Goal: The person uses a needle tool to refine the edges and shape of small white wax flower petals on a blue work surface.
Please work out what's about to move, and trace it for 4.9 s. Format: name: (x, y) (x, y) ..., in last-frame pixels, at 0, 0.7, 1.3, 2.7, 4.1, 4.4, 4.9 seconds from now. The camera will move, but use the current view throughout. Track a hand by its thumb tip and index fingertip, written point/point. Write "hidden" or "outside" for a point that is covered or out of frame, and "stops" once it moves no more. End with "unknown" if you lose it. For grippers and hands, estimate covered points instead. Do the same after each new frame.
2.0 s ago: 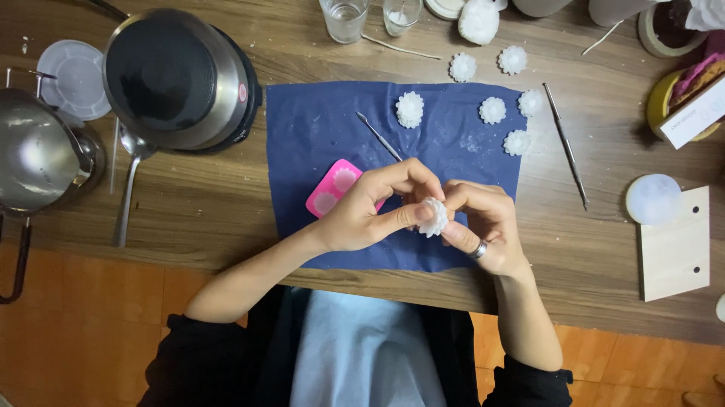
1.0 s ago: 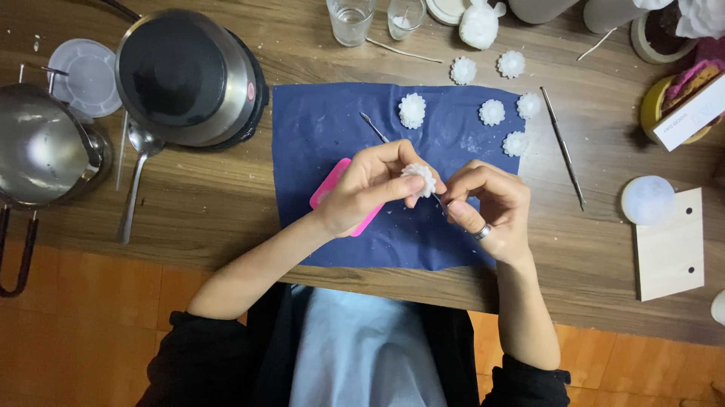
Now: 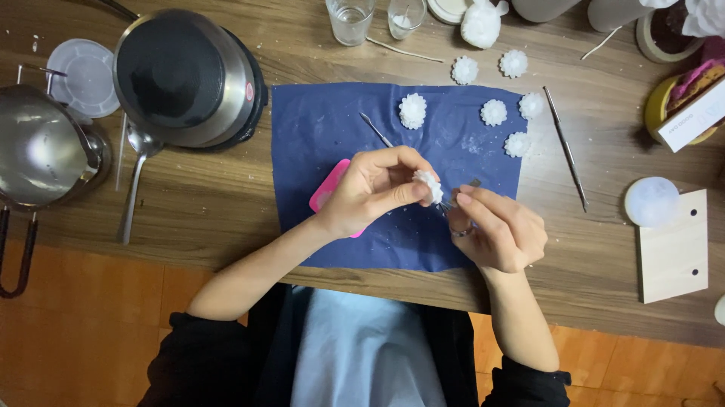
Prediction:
white wax flower: (427, 188) (430, 198) (434, 206) (417, 160) (415, 169) (412, 158) (416, 160)
small flat metal blade: (470, 188) (462, 192) (466, 190) (462, 171) (475, 156) (451, 171) (459, 168)
left hand: (431, 189)/(436, 184) (434, 200)/(439, 195) (436, 210)/(442, 208) (425, 168)/(430, 154) (426, 179)/(426, 163) (421, 164)/(426, 155) (422, 166)/(431, 156)
right hand: (462, 193)/(454, 199) (459, 203)/(446, 204) (464, 201)/(453, 203) (471, 139)/(476, 141) (477, 158)/(480, 164) (451, 171)/(456, 173) (456, 164)/(459, 170)

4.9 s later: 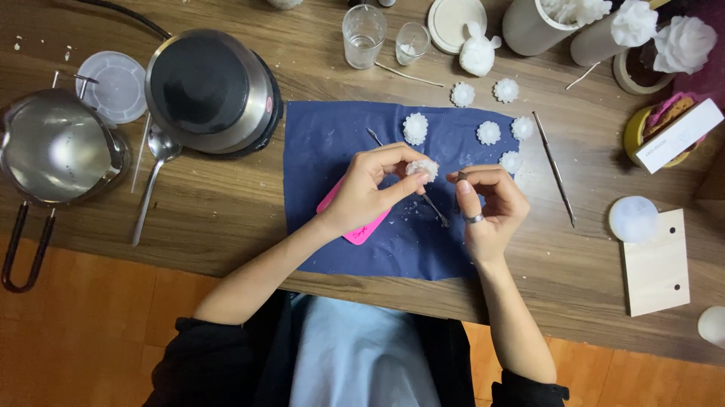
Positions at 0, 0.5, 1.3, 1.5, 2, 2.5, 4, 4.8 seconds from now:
white wax flower: (423, 171) (426, 176) (425, 178) (427, 182) (426, 186) (431, 202) (435, 215) (440, 224)
small flat metal blade: (460, 181) (459, 185) (467, 188) (462, 188) (469, 194) (459, 200) (461, 209) (457, 209)
left hand: (428, 177)/(436, 168) (432, 183)/(436, 172) (429, 178)/(435, 178) (432, 184)/(437, 172) (428, 183)/(435, 160) (434, 203)/(438, 184) (441, 220)/(446, 209) (443, 227)/(450, 218)
right hand: (458, 176)/(460, 182) (459, 177)/(459, 182) (463, 189)/(469, 190) (453, 194)/(457, 196) (465, 195)/(463, 199) (455, 209)/(457, 212) (465, 220)/(461, 224) (461, 219)/(457, 226)

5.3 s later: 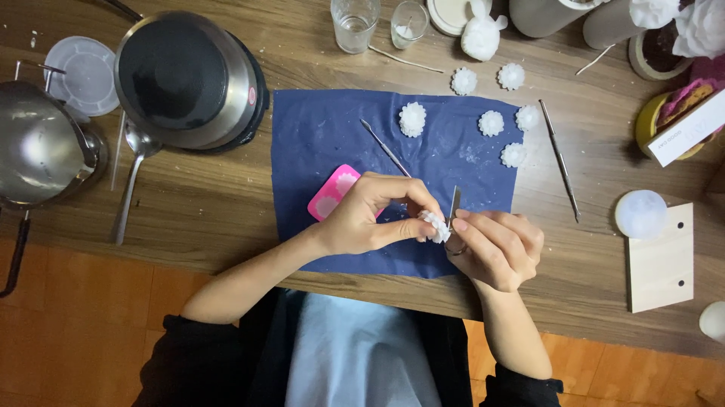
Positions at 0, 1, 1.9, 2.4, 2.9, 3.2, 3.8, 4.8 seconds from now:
small flat metal blade: (454, 208) (454, 212) (450, 210) (454, 210) (457, 202) (454, 207) hidden (447, 222)
left hand: (440, 229)/(443, 220) (438, 228)/(445, 222) (437, 229)/(440, 225) (440, 234)/(443, 228) (438, 228)/(446, 224) (434, 225)/(439, 198) (434, 213)/(446, 200) (434, 219)/(445, 202)

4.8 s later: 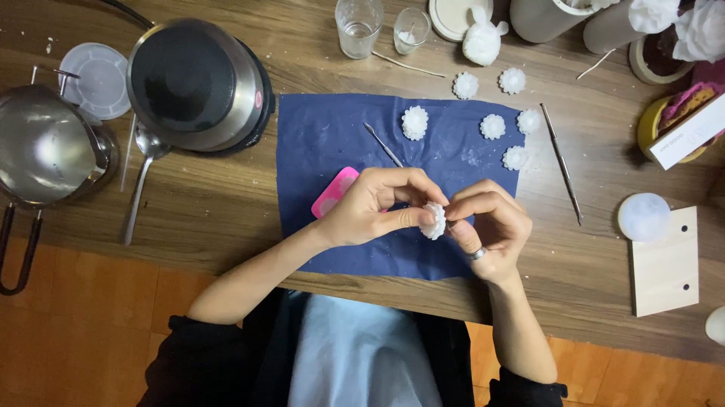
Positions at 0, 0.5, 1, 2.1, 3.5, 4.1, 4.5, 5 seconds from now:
white wax flower: (434, 220) (434, 220) (434, 220) (433, 222) (433, 213) (431, 211) (427, 208) (426, 206)
small flat metal blade: (450, 223) hidden hidden hidden (450, 220) (449, 225) (450, 222) (460, 198)
right hand: (450, 221)/(449, 216) (446, 219)/(447, 215) (443, 226)/(442, 220) (442, 230)/(442, 225) (447, 213)/(448, 210) (451, 224)/(450, 218) (445, 229)/(453, 220) (459, 202)/(455, 210)

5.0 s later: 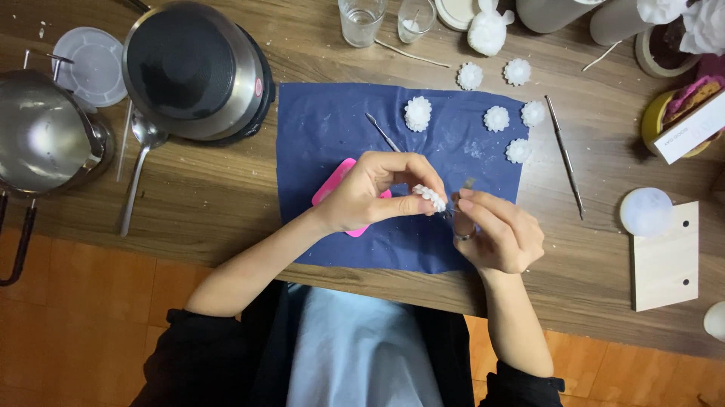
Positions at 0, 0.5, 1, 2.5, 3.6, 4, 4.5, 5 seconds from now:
right hand: (461, 196)/(458, 204) (459, 202)/(457, 210) (464, 206)/(458, 209) (457, 207)/(452, 212) (469, 192)/(467, 198) (469, 190)/(476, 187) (470, 191)/(478, 189) (475, 194)/(484, 190)

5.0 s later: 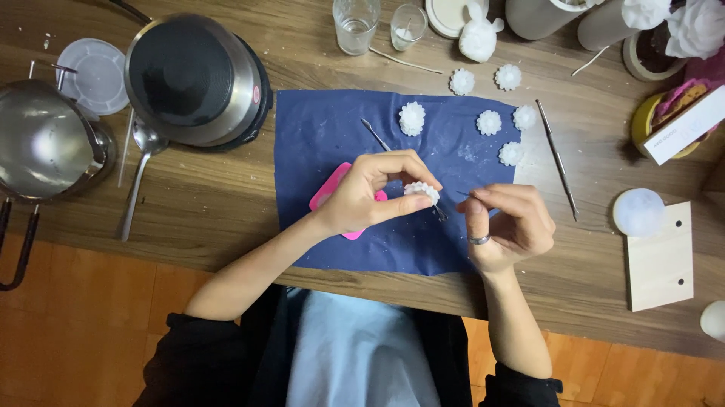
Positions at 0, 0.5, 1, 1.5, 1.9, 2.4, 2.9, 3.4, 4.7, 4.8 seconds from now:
white wax flower: (421, 193) (423, 185) (394, 120) (370, 114) (380, 128) hidden hidden hidden hidden hidden
small flat metal blade: (467, 194) (464, 198) (464, 170) (489, 156) (516, 153) (527, 168) (525, 167) (519, 168) (510, 167) (502, 167)
white wax flower: (461, 81) (461, 81) (461, 81) (461, 81) (461, 81) (461, 81) (461, 81) (461, 81) (449, 99) (434, 104)
left hand: (432, 204)/(439, 190) (432, 195)/(429, 177) (405, 136)/(404, 101) (394, 128)/(382, 94) (393, 142)/(396, 112) (424, 141)/(429, 114) (413, 146)/(425, 110) (410, 126)/(419, 101) (453, 107)/(459, 95) (439, 111)/(448, 96)
right hand: (468, 195)/(477, 191) (466, 199)/(476, 196) (483, 139)/(486, 141) (512, 134)/(511, 134) (543, 134)/(540, 132) (555, 143)/(549, 141) (557, 144)/(555, 141) (548, 145)/(546, 143) (537, 145)/(536, 143) (525, 148)/(524, 144)

